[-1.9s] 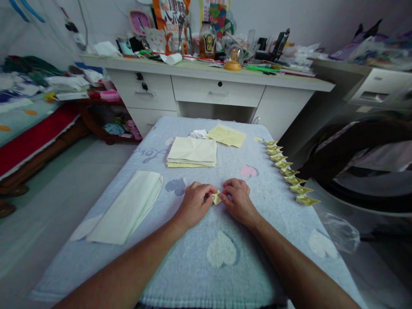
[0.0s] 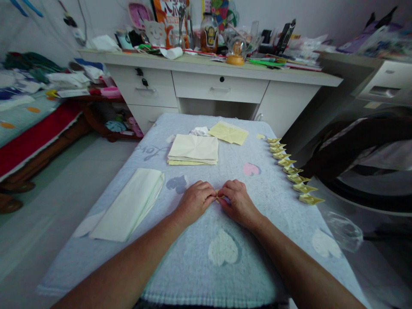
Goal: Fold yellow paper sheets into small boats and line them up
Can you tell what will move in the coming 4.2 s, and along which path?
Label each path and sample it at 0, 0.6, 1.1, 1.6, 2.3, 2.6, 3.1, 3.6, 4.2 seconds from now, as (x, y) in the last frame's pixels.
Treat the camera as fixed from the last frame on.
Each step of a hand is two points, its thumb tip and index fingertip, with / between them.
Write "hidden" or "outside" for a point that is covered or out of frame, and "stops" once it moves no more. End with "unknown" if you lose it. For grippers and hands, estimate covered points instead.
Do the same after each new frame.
left hand: (215, 197)/(215, 200) (214, 196)/(215, 199) (215, 194)/(215, 198) (214, 193)/(213, 196) (214, 192)/(212, 196) (214, 192)/(211, 195) (212, 190)/(208, 193) (215, 193)/(210, 192) (215, 194)/(212, 191)
right hand: (219, 198)/(217, 198) (221, 199)/(220, 199) (222, 194)/(220, 197) (222, 193)/(222, 196) (222, 192)/(223, 195) (222, 192)/(222, 192) (219, 193)/(222, 192) (219, 193)/(221, 192) (225, 191)/(226, 192)

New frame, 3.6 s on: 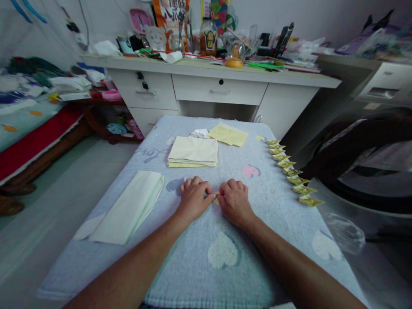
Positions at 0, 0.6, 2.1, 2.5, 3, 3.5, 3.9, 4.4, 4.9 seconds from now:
left hand: (215, 195)/(210, 194) (214, 196)/(211, 193) (215, 195)/(214, 193) (217, 195)/(215, 196) (218, 199)/(217, 195) (218, 196)/(214, 200) stops
right hand: (219, 195)/(221, 194) (225, 193)/(225, 194) (220, 197)/(222, 195) (220, 196)/(220, 193) (221, 192)/(224, 200) (220, 195)/(222, 202) stops

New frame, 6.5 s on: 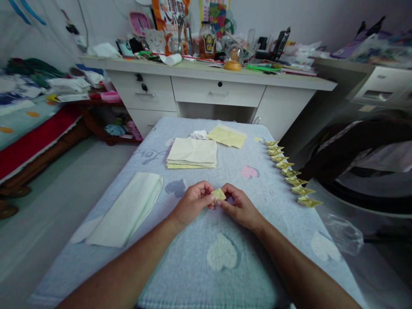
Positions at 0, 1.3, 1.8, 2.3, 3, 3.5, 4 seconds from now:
small folded yellow paper: (218, 196) (218, 204) (219, 202) stops
left hand: (217, 195)/(213, 196) (213, 206)/(215, 209) (217, 206)/(217, 210) (216, 203)/(215, 208) (214, 200)/(213, 205) (213, 201)/(213, 197) (215, 202)/(216, 199)
right hand: (217, 203)/(220, 200) (225, 206)/(220, 206) (223, 206)/(221, 206) (222, 203)/(221, 206) (222, 199)/(223, 204) (223, 200)/(222, 200) (222, 202)/(220, 200)

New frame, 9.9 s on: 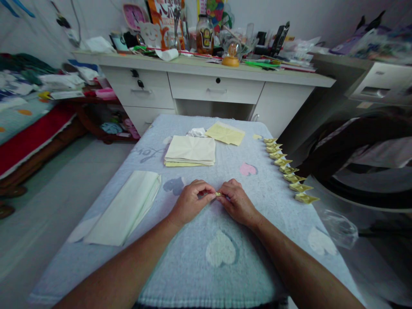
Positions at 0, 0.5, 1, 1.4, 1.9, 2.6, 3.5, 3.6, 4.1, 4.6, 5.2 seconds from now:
left hand: (214, 194)/(215, 196) (214, 196)/(216, 196) (215, 193)/(217, 196) (210, 187)/(212, 190) (211, 185)/(209, 189) (211, 183)/(207, 187) (216, 193)/(214, 197) (216, 193)/(214, 196) (217, 193)/(216, 197) (216, 193)/(215, 199) (217, 194)/(220, 188)
right hand: (214, 197)/(217, 201) (219, 196)/(218, 197) (218, 193)/(215, 193) (225, 188)/(223, 190) (226, 188)/(223, 191) (218, 195)/(221, 180) (220, 192)/(220, 196) (220, 192)/(222, 196) (218, 194)/(220, 196) (223, 189)/(221, 201) (220, 192)/(225, 195)

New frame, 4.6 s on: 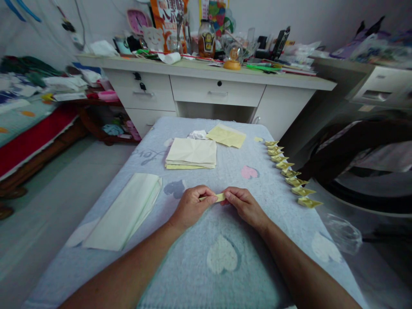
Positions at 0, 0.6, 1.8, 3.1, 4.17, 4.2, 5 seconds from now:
left hand: (217, 197)/(216, 202) (219, 198)/(221, 192) (217, 201)/(223, 190) (214, 194)/(216, 188) (217, 193)/(221, 189) (217, 193)/(221, 189) (216, 192)/(218, 191)
right hand: (225, 193)/(222, 205) (222, 195)/(227, 199) (220, 199)/(225, 197) (223, 199)/(218, 192) (222, 206)/(218, 200) stops

